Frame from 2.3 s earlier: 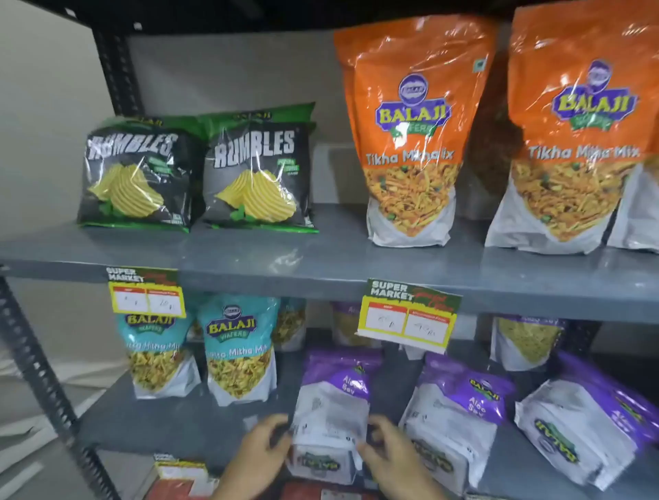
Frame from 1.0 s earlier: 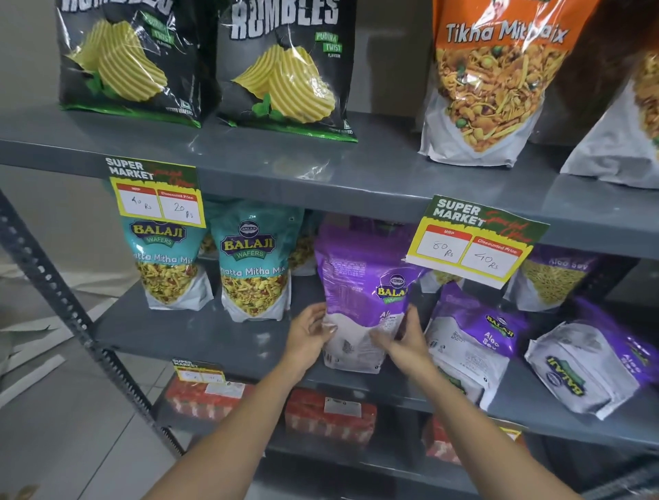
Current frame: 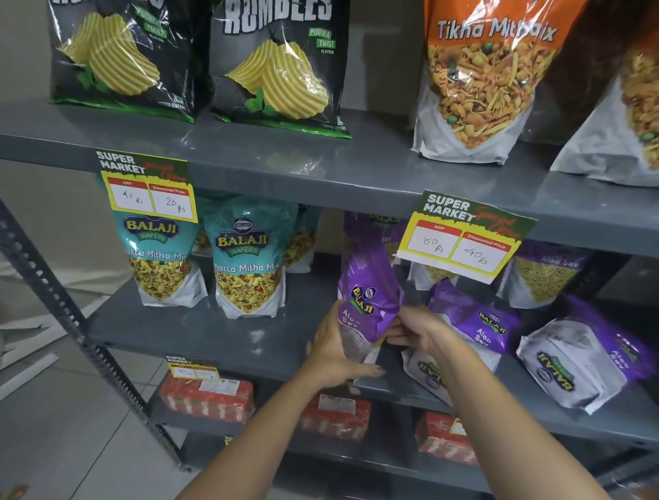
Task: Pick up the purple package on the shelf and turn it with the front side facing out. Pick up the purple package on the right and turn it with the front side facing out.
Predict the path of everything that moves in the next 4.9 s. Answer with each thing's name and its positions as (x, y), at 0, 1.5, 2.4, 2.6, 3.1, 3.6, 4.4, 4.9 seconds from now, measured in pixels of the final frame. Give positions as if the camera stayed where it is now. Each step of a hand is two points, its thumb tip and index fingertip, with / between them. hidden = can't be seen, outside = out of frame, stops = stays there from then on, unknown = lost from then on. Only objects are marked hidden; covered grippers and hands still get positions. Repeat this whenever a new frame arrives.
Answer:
purple Balaji Aloo Sev pouch: (367, 307) (345, 295) stops
purple Balaji Aloo Sev pouch: (465, 335) (465, 335) (477, 317) (475, 315) (485, 319) (485, 321) (458, 308) (463, 312)
left hand: (385, 374)/(345, 300) (384, 405)/(389, 402) (452, 353)/(414, 297) (461, 364)/(421, 298) (469, 381)/(442, 342) (515, 413)/(461, 341) (428, 331)/(419, 317) (418, 322)/(419, 321)
right hand: (383, 308)/(379, 320) (496, 363)/(497, 374) (487, 343)/(501, 330) (490, 348)/(503, 324) (554, 314)/(512, 312) (509, 336)/(494, 338) (480, 339)/(474, 299) (471, 341)/(482, 313)

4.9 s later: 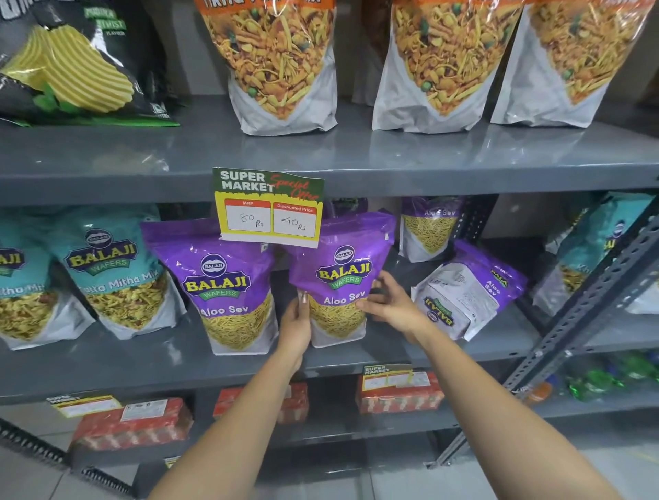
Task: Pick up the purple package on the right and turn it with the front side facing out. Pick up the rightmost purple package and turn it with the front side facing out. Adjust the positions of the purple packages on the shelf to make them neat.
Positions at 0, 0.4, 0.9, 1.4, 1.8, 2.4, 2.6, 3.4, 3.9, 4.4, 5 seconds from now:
purple Balaji Aloo Sev pouch: (468, 292) (468, 292) (472, 290) (464, 271) (452, 275) (458, 271) (463, 272) (451, 267) stops
left hand: (307, 297)/(312, 296) (405, 343)/(417, 344) (445, 280)/(433, 283) (439, 322)/(401, 277) (431, 335)/(411, 290) (466, 347)/(453, 311) (478, 348)/(437, 299) (431, 300)/(416, 272) (422, 299)/(408, 275) (371, 362)/(361, 332) (330, 320)/(292, 277)
right hand: (353, 303)/(362, 275) (455, 284)/(463, 273) (474, 304)/(483, 303) (473, 311)/(512, 279) (465, 323)/(479, 294) (530, 263)/(472, 273) (495, 274)/(470, 288) (465, 293)/(461, 272) (462, 297)/(469, 277) (443, 331)/(445, 315) (352, 316)/(371, 280)

